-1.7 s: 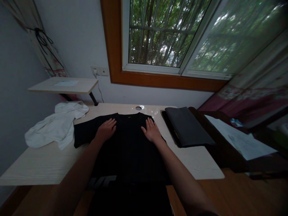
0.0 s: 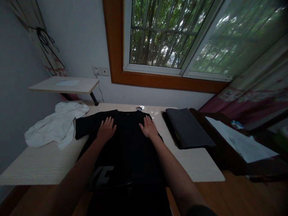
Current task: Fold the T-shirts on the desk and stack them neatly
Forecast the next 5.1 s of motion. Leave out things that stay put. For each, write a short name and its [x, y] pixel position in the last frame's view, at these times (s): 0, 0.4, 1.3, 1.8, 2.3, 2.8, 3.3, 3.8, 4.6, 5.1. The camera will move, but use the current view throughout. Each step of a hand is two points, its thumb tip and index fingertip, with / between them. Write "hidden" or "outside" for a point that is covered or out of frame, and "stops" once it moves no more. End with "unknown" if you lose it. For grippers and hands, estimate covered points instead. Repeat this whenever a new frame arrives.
left hand: [115, 126]/[114, 119] [113, 127]/[112, 120] [113, 127]/[112, 120] [113, 129]/[112, 121] [109, 128]/[109, 120] [90, 126]/[91, 119] [82, 125]/[79, 117] [81, 123]/[77, 115] [104, 129]/[107, 120] [94, 141]/[95, 130]

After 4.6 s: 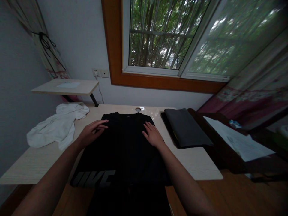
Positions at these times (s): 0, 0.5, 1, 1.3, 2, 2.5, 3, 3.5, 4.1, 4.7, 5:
black Nike T-shirt: [126, 148] [126, 148] [125, 148] [125, 148] [125, 148] [126, 148] [126, 148] [126, 149] [126, 147] [126, 142] [127, 139]
left hand: [104, 129]/[107, 121] [94, 141]/[95, 131] [92, 140]/[96, 135] [91, 141]/[97, 136] [94, 141]/[100, 135] [114, 127]/[113, 120] [111, 119]/[112, 113] [111, 129]/[112, 123] [112, 128]/[111, 120] [113, 119]/[111, 113] [114, 115]/[112, 110]
right hand: [143, 132]/[144, 125] [141, 126]/[140, 122] [116, 125]/[119, 123] [119, 125]/[120, 122] [116, 137]/[115, 132] [115, 142]/[113, 135] [115, 142]/[113, 135] [119, 138]/[115, 134] [145, 136]/[146, 127] [142, 123]/[144, 117] [142, 120]/[144, 114]

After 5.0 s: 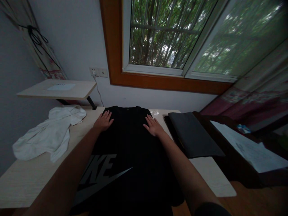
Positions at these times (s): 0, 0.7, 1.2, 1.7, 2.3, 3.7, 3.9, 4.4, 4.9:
left hand: [113, 120]/[111, 113] [116, 120]/[116, 115] [114, 130]/[114, 122] [110, 134]/[110, 126] [111, 131]/[111, 122] [110, 128]/[110, 120] [109, 128]/[110, 120] [112, 143]/[113, 134] [112, 149]/[115, 139]
right hand: [144, 125]/[146, 118] [143, 123]/[145, 116] [143, 123]/[145, 116] [144, 135]/[145, 126] [143, 130]/[145, 122] [145, 126]/[146, 119] [149, 130]/[150, 122] [146, 136]/[147, 128] [152, 145]/[152, 135]

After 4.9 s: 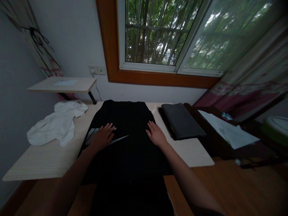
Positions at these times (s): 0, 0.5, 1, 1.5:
left hand: [113, 135]/[115, 127] [90, 144]/[95, 135] [87, 141]/[87, 133] [87, 142]/[87, 133]
right hand: [147, 131]/[148, 123] [153, 132]/[153, 126] stops

